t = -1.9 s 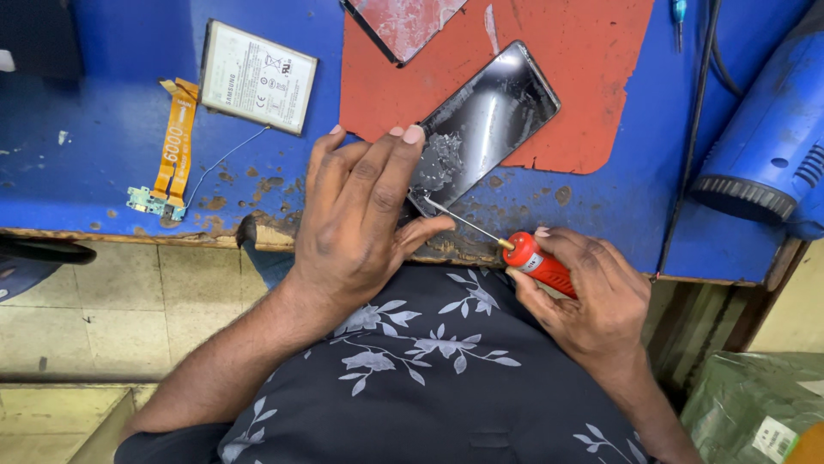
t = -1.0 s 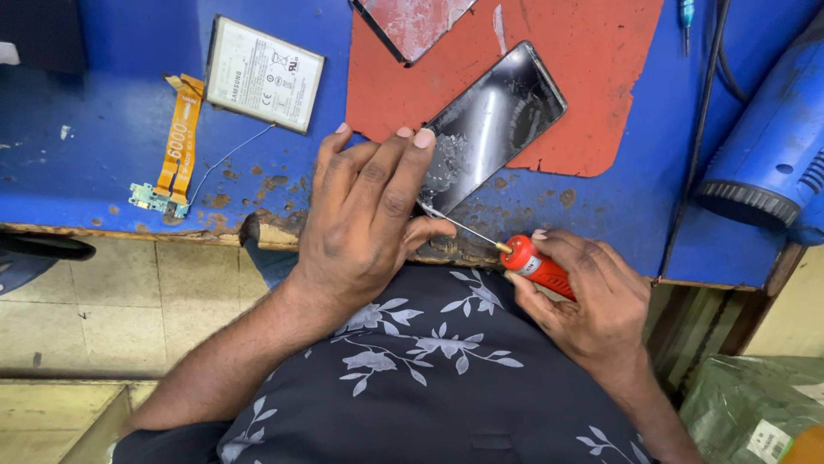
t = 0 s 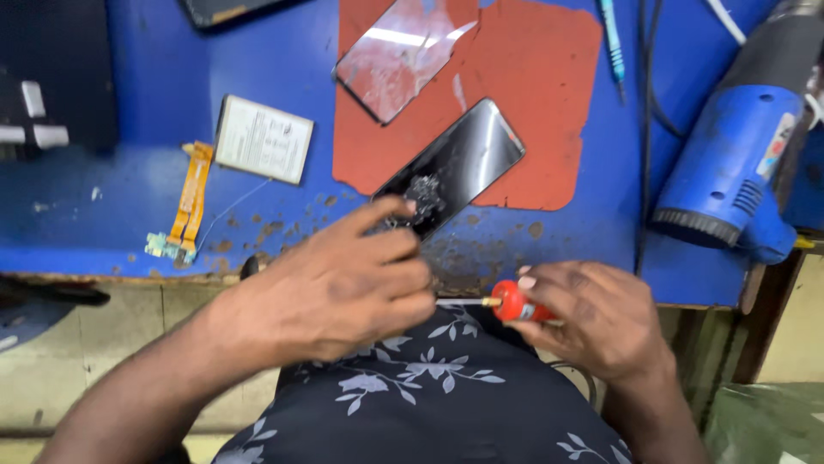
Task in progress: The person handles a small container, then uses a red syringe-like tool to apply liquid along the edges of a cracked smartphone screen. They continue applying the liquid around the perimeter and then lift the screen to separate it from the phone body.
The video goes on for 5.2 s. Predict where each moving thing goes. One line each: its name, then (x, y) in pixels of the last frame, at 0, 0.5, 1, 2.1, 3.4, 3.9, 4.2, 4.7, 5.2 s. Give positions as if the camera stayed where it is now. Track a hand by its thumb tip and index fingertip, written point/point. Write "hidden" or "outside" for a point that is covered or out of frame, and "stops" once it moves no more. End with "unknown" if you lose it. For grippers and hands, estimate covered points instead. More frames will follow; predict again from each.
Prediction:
red rotary tool with metal needle: (520, 303) (594, 273) (583, 252) (531, 247) (526, 251) (536, 251) stops
left hand: (401, 321)/(393, 308) (379, 177)/(328, 186) (324, 90)/(355, 60) (438, 253)/(407, 183) stops
right hand: (508, 313)/(535, 277) (565, 280)/(613, 252) (550, 256)/(595, 225) (512, 253)/(540, 222) (507, 256)/(536, 228) (520, 254)/(547, 226) (522, 255)/(547, 228) (518, 257)/(545, 233) (518, 259)/(548, 236)

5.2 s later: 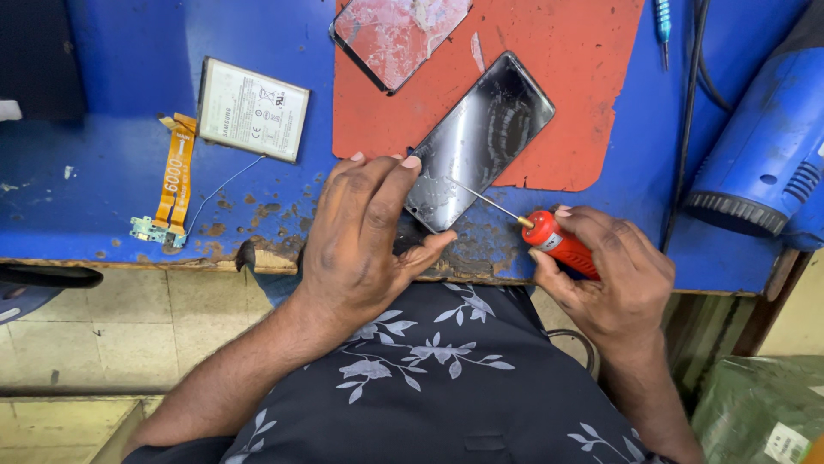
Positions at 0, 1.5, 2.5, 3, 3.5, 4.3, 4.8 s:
red rotary tool with metal needle: (556, 242) (557, 254) (535, 232) (535, 236) (533, 239) (534, 244) (535, 247)
right hand: (535, 244)/(570, 221) (537, 257)/(569, 232) (517, 235)/(549, 206) (512, 239)/(547, 212) (513, 241)/(544, 216) (517, 244)/(544, 222) (516, 248)/(545, 223)

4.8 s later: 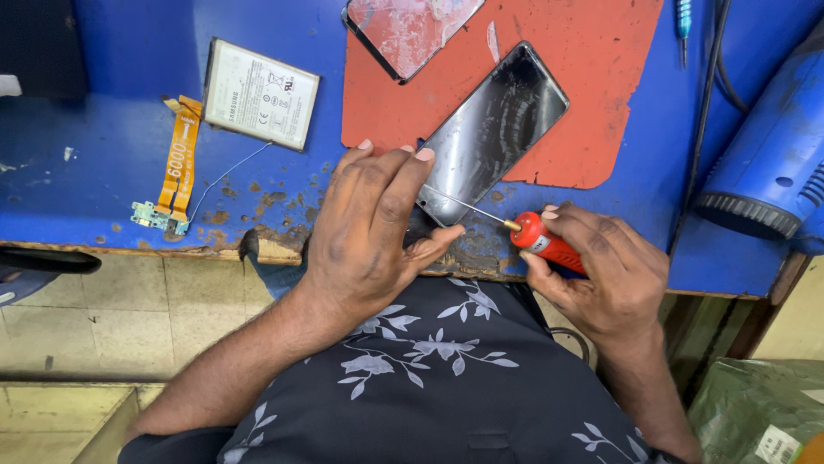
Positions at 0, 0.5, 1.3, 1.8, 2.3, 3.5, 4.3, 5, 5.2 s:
red rotary tool with metal needle: (545, 242) (542, 244) (538, 248) (539, 247) (552, 238) (559, 242) (565, 297) (678, 260) (610, 239)
left hand: (459, 235)/(427, 154) (458, 234)/(426, 154) (460, 234)/(427, 156) (458, 232)/(428, 153) (458, 234)/(427, 155) (463, 242)/(438, 153) (431, 327)/(421, 302) (371, 156)/(326, 165) (406, 67)/(416, 59)
right hand: (525, 243)/(556, 218) (526, 244)/(554, 223) (527, 247)/(551, 227) (527, 247)/(554, 226) (532, 240)/(566, 217) (531, 247)/(567, 217) (553, 301)/(581, 281) (640, 250)/(701, 232) (587, 241)/(637, 218)

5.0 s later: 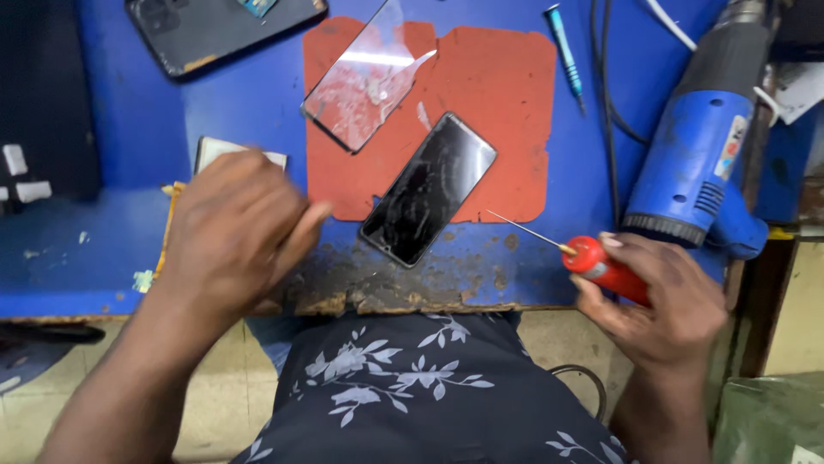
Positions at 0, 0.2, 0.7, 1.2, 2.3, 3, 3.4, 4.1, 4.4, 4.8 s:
red rotary tool with metal needle: (601, 268) (544, 258) (519, 254) (481, 256) (474, 266) (479, 268) (482, 249) (486, 244) (501, 233) (545, 230)
left hand: (330, 208)/(294, 218) (354, 141)/(359, 134) (351, 198)/(343, 183) (414, 264)/(373, 189) (422, 267)/(372, 192) (420, 267)/(373, 189) (420, 268)/(372, 188) (416, 267)/(368, 191) (407, 263)/(365, 191) (402, 263)/(362, 204)
right hand: (574, 265)/(610, 241) (530, 263)/(561, 237) (507, 261)/(529, 231) (482, 266)/(492, 238) (476, 272)/(486, 244) (481, 272)/(492, 246) (477, 257)/(494, 226) (481, 252)/(497, 221) (493, 241)/(516, 210) (528, 228)/(559, 205)

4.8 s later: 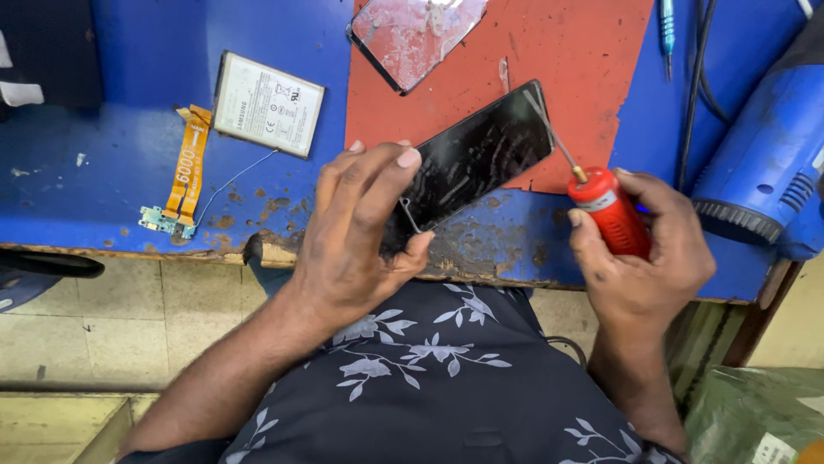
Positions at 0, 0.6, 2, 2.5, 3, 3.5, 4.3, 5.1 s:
red rotary tool with metal needle: (606, 213) (628, 189) hidden (651, 196) (634, 156) (663, 184) stops
black smartphone screen assembly: (471, 156) (435, 136) (653, 73) (445, 122) (439, 140) (348, 149) (351, 139) (356, 133)
broken transparent glass sheet: (415, 35) (415, 35) (415, 35) (415, 35) (415, 35) (415, 35) (444, 22) (717, 142)
left hand: (434, 232)/(407, 160) (410, 226)/(295, 115) (446, 58)/(463, 8) (461, 118)/(491, 73) (448, 136)/(484, 108) (363, 135)/(396, 111) (368, 129)/(393, 102) (372, 129)/(391, 86)
right hand: (578, 207)/(623, 185) (570, 182)/(639, 134) (596, 134)/(605, 101) (496, 210)/(553, 126) (608, 156)/(643, 108) (532, 67)/outside (476, 35)/outside (734, 162)/(726, 107)

